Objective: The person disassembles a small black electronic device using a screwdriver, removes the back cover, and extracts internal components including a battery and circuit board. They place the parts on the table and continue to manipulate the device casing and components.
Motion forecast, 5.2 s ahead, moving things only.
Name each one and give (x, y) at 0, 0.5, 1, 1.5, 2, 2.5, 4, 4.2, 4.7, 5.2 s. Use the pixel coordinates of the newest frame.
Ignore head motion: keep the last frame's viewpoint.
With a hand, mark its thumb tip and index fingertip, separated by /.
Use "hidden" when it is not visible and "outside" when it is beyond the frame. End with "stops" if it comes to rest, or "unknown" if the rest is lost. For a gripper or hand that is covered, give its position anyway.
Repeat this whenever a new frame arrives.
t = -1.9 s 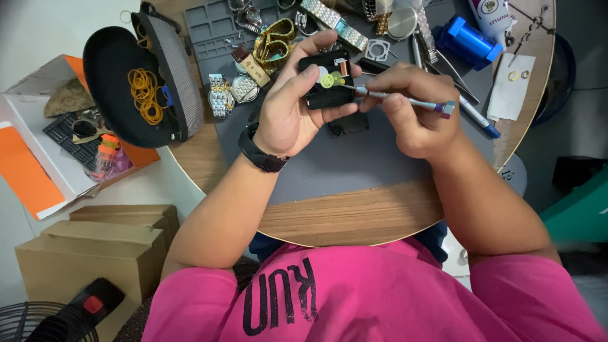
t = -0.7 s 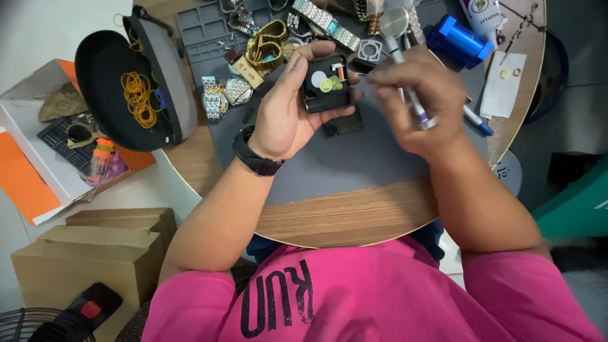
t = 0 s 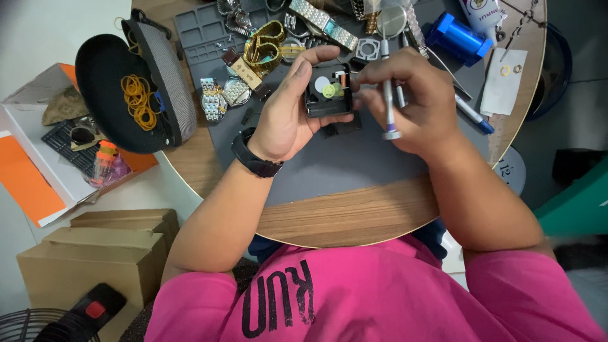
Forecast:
black clock movement case: (329, 90) (302, 73) (312, 86) (328, 100) (321, 107) hidden (326, 113) stops
silver screwdriver with purple band: (389, 97) (390, 87) (360, 107) (421, 57) (399, 78) (386, 105) (393, 107) (388, 108) (385, 105) (380, 98)
smoky translucent plastic cover: (342, 126) (342, 126) (339, 116) (386, 56) (360, 71) (345, 103) (323, 82) (318, 77) (313, 76) (310, 76)
small black gear plate: (332, 90) (302, 73) (312, 86) hidden hidden hidden hidden hidden hidden hidden
small round black knob: (331, 131) (331, 131) (332, 126) (334, 124) (336, 122) (339, 119) (315, 105) (314, 99) (311, 100) (308, 100)
left hand: (306, 65)/(336, 54) (279, 51)/(304, 38) (294, 50)/(316, 56) (341, 88)/(336, 84) (329, 90)/(321, 62) (321, 97)/(351, 76) (310, 82)/(323, 40) (304, 78)/(317, 37) (301, 80)/(311, 35) (300, 78)/(309, 34)
right hand: (367, 84)/(370, 78) (355, 98)/(363, 89) (353, 136)/(358, 118) (380, 86)/(406, 66) (357, 102)/(374, 80) (366, 127)/(356, 94) (389, 111)/(376, 97) (379, 111)/(372, 95) (379, 106)/(373, 95) (375, 99)/(365, 92)

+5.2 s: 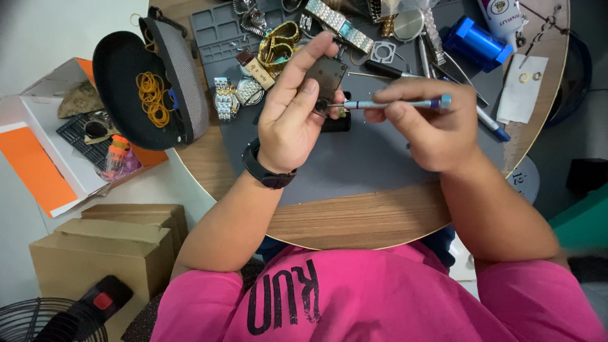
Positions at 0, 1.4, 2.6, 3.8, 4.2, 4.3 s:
silver screwdriver with purple band: (394, 105) (369, 119) (392, 103) (397, 138) (396, 99) (394, 105)
smoky translucent plastic cover: (325, 81) (325, 74) (336, 72) hidden (327, 77) (329, 81)
small round black knob: (321, 105) (314, 93) (329, 86) hidden hidden hidden
left hand: (314, 82)/(325, 38) (311, 73)/(324, 30) (328, 93)/(336, 76) (367, 121)/(374, 112) (319, 77)/(320, 36) (323, 77)/(314, 31)
right hand: (389, 106)/(379, 98) (366, 131)/(356, 112) (386, 110)/(379, 94) (365, 118)/(359, 106) (389, 106)/(387, 98) (388, 109)/(386, 102)

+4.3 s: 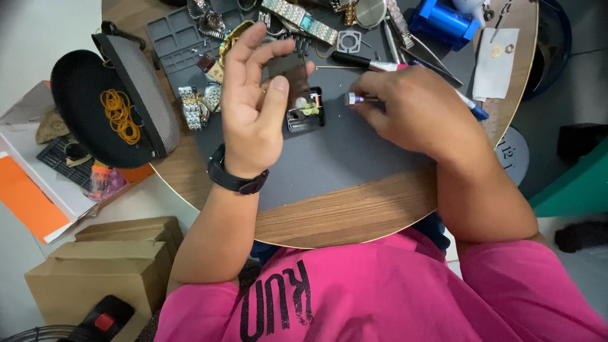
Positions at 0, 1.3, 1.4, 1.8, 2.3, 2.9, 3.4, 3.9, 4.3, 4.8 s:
black clock movement case: (305, 111) (305, 111) (308, 103) (319, 99) (317, 100) (327, 106) (331, 110) (322, 92) stops
silver screwdriver with purple band: (361, 98) (389, 110) stops
silver screwdriver with purple band: (390, 43) (425, 16) (413, 54) (371, 113) (360, 118) (350, 118) (348, 118) (458, 58) (434, 63) (412, 65)
smoky translucent plastic cover: (289, 82) (390, 39) stops
small black gear plate: (309, 105) (309, 105) (310, 101) (321, 97) (321, 97) (330, 103) (335, 107) (324, 91) stops
left hand: (281, 79)/(264, 31) (309, 134)/(305, 70) (315, 130)/(305, 63) (327, 122)/(318, 65) (326, 117)/(321, 64) (328, 125)/(333, 71) (334, 130)/(336, 70) (334, 116)/(303, 53) (332, 110)/(304, 56) (330, 110)/(304, 58)
right hand: (358, 102)/(355, 95) (404, 36)/(425, 37) (388, 53)/(415, 78) (339, 99)/(333, 85) (336, 99)/(326, 84) (349, 118)/(325, 86) (357, 120)/(340, 98) (490, 46)/(426, 30) (450, 47)/(405, 46) (416, 45)/(395, 62)

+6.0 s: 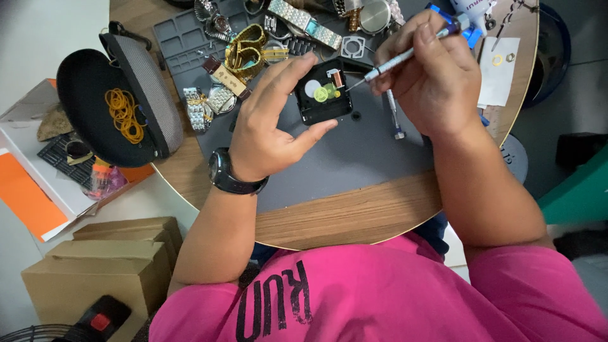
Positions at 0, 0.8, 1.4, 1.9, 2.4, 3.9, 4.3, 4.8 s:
silver screwdriver with purple band: (409, 54) (402, 52) (400, 54) (401, 53) (397, 59) (389, 63) (408, 55) (375, 103)
left hand: (335, 118)/(308, 62) (335, 122)/(310, 75) (332, 123)/(311, 80) (331, 122)/(310, 81) (330, 125)/(315, 79) (325, 127)/(318, 84) (323, 123)/(316, 83) (325, 124)/(321, 85)
right hand: (421, 33)/(402, 50) (414, 28)/(394, 49) (412, 29)/(391, 49) (415, 28)/(392, 49) (404, 37)/(382, 59) (404, 37)/(372, 63) (443, 19)/(409, 46) (340, 114)/(331, 88)

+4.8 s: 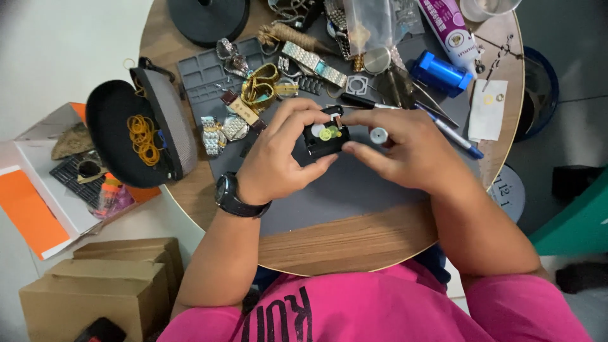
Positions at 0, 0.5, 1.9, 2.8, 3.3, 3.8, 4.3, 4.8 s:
silver screwdriver with purple band: (379, 136) (373, 142) (453, 167) (441, 165) (419, 171) (399, 172) (388, 157) (383, 176)
small black gear plate: (328, 132) (329, 134) (392, 148) (385, 147) (370, 154) (367, 167) (367, 156) (364, 157)
left hand: (333, 153)/(330, 119) (333, 154)/(332, 109) (329, 218)/(343, 179) (332, 237)/(378, 173) (365, 180)/(361, 130) (304, 124)/(304, 85) (292, 115)/(296, 92) (299, 114)/(291, 91)
right hand: (347, 145)/(339, 122) (344, 138)/(339, 128) (406, 157)/(409, 147) (401, 158)/(404, 144) (387, 163)/(387, 154) (385, 176)/(383, 164) (393, 162)/(384, 149) (365, 180)/(380, 148)

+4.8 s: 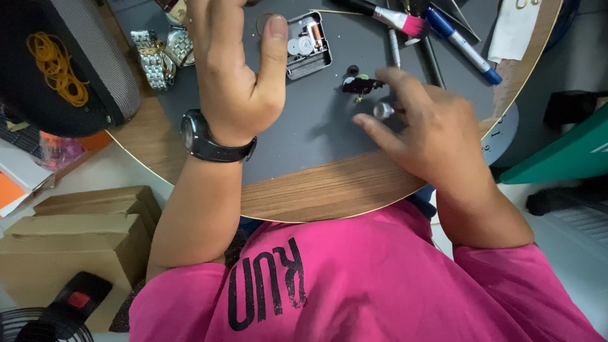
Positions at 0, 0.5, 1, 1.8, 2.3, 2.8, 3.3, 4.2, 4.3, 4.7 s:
silver screwdriver with purple band: (384, 111) (370, 112) (377, 89) (361, 82) (392, 69) (394, 59) (400, 56) (390, 74) (392, 74) (417, 63)
left hand: (270, 18)/outside (269, 17)/outside (264, 12)/outside (267, 14)/outside (335, 97)/(327, 31) (380, 113)/(357, 68) (368, 98)/(360, 60) (315, 77)/(305, 8) (321, 87)/(308, 7) (315, 82)/outside
right hand: (361, 116)/(381, 72) (367, 101)/(363, 93) (361, 101)/(371, 76) (361, 97)/(364, 81) (374, 92)/(374, 87) (375, 84)/(369, 81) (382, 80)/(377, 79) (393, 82)/(401, 76) (397, 80)/(403, 74) (413, 65)/(422, 57)

